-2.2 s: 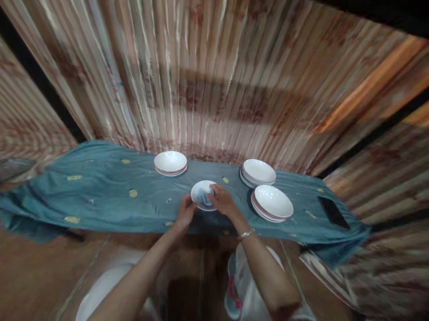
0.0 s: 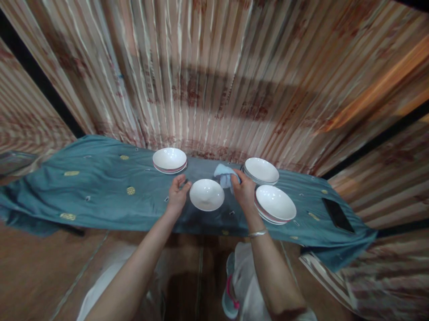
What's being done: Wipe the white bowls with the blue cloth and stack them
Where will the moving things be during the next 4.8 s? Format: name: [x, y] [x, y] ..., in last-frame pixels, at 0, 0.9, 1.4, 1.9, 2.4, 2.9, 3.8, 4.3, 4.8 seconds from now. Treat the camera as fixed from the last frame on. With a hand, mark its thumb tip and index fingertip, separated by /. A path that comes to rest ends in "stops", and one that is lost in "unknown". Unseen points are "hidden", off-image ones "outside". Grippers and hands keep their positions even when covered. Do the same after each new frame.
light blue cloth: [225, 175] [200, 177] [215, 178] [217, 194] [194, 201] [196, 185] [214, 189] [204, 201] [202, 194]
left hand: [191, 182]/[184, 178] [195, 198]/[195, 193] [196, 198]/[195, 192] [195, 199]/[191, 190] [189, 195]/[196, 194] [194, 198]/[196, 191] stops
right hand: [232, 175]/[228, 171] [199, 193]/[194, 185] [212, 191]/[210, 190] [213, 201]/[215, 206] [197, 206]/[189, 199] [197, 191]/[191, 186] [217, 193]/[215, 195] [208, 203]/[205, 209] [202, 200]/[195, 196]

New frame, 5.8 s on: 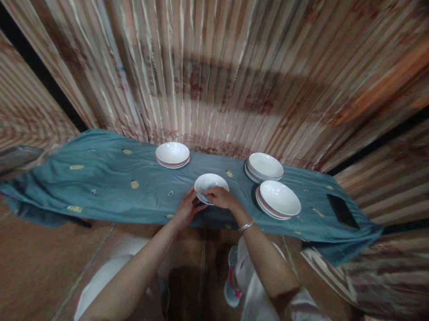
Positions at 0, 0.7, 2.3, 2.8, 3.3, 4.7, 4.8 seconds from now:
light blue cloth: [204, 194] [205, 173] [200, 200] [205, 187] [215, 188] [210, 202] [214, 198]
right hand: [207, 197]/[202, 200] [203, 179]/[198, 177] [205, 202]/[199, 203] [203, 194]/[197, 189] [213, 196]/[211, 200] [208, 202]/[207, 201] [214, 196]/[212, 195]

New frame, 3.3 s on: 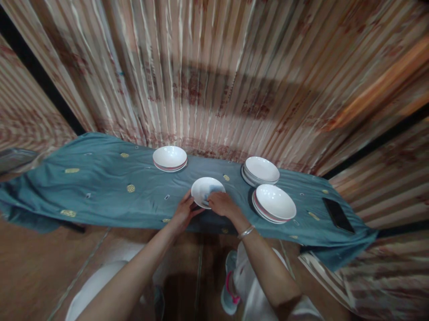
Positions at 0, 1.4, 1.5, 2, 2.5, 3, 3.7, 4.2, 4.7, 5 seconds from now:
small white bowl with red flower pattern: [208, 193] [207, 192] [206, 192] [207, 192] [204, 188] [192, 191] [190, 192] [189, 194] [188, 190] [195, 188]
light blue cloth: [212, 192] [206, 206] [211, 203] [227, 186] [227, 184] [196, 176] [201, 178] [204, 186] [198, 193] [196, 189]
left hand: [197, 196]/[195, 187] [197, 195]/[194, 186] [195, 195]/[190, 187] [210, 210]/[215, 205] [207, 201]/[209, 199] [189, 189]/[189, 190] [177, 188]/[183, 184] [176, 189]/[182, 184] [176, 187]/[183, 181] [187, 186]/[189, 187]
right hand: [210, 200]/[208, 204] [205, 206]/[203, 206] [211, 200]/[208, 200] [227, 185]/[226, 185] [230, 186]/[227, 185] [187, 196]/[183, 184] [205, 180]/[200, 176] [200, 192]/[203, 182] [186, 219]/[194, 198] [190, 213]/[185, 199]

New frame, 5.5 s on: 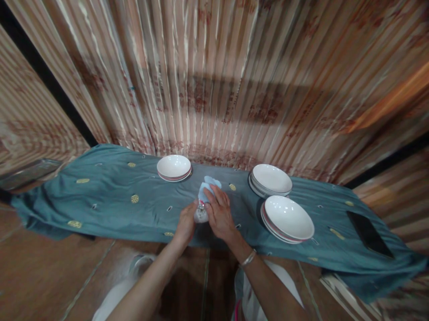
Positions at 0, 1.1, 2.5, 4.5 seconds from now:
small white bowl with red flower pattern: [204, 208] [196, 203] [204, 210] [195, 202]
light blue cloth: [208, 186] [211, 202] [209, 189] [199, 202]
left hand: [201, 200]/[205, 203] [182, 196]/[191, 190] [199, 200]/[204, 207] [184, 199]/[193, 193]
right hand: [207, 204]/[203, 190] [204, 210]/[212, 195] [204, 209]/[200, 193] [194, 226]/[190, 208]

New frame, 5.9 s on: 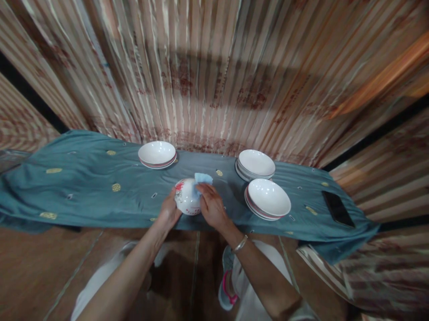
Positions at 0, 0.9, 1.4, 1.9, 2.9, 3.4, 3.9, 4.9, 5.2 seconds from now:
small white bowl with red flower pattern: [188, 196] [188, 195] [182, 190] [180, 185] [186, 187] [184, 186] [175, 188] [189, 187] [187, 192]
light blue cloth: [202, 182] [199, 189] [195, 193] [190, 194] [194, 176] [198, 184] [192, 189] [181, 186] [186, 180]
left hand: [176, 189]/[183, 184] [174, 186]/[183, 183] [168, 185]/[175, 181] [166, 175]/[173, 181] [180, 182]/[186, 190] [172, 180]/[178, 185] [161, 181]/[168, 179] [174, 182]/[179, 187] [182, 185]/[186, 194]
right hand: [202, 198]/[191, 186] [202, 197]/[201, 183] [194, 212]/[186, 196] [188, 216]/[179, 202] [196, 179]/[192, 171] [199, 179]/[195, 175] [187, 192]/[194, 182] [180, 200]/[173, 183] [187, 189]/[183, 174]

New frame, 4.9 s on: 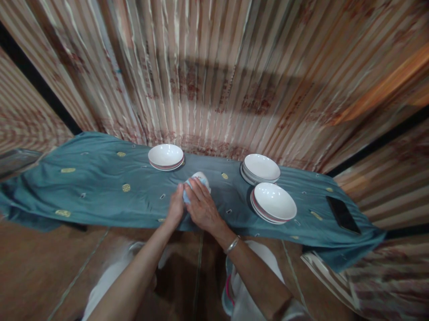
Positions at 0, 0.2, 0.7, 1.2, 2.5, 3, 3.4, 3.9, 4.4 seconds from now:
small white bowl with red flower pattern: [197, 188] [196, 194] [200, 192] [186, 193] [184, 186] [188, 185] [191, 185] [197, 192] [193, 191]
light blue cloth: [190, 187] [195, 182] [208, 175] [202, 186] [186, 193] [184, 193] [193, 190] [201, 177] [206, 182]
left hand: [183, 183]/[187, 188] [192, 186]/[194, 196] [193, 186]/[196, 196] [169, 185]/[178, 182] [171, 184]/[180, 178] unknown
right hand: [189, 201]/[182, 185] [196, 191]/[192, 176] [208, 174]/[203, 174] [203, 179]/[198, 179] [181, 210]/[185, 189] [182, 211]/[176, 194] [185, 206]/[176, 191] [203, 183]/[199, 173] [206, 179]/[201, 176]

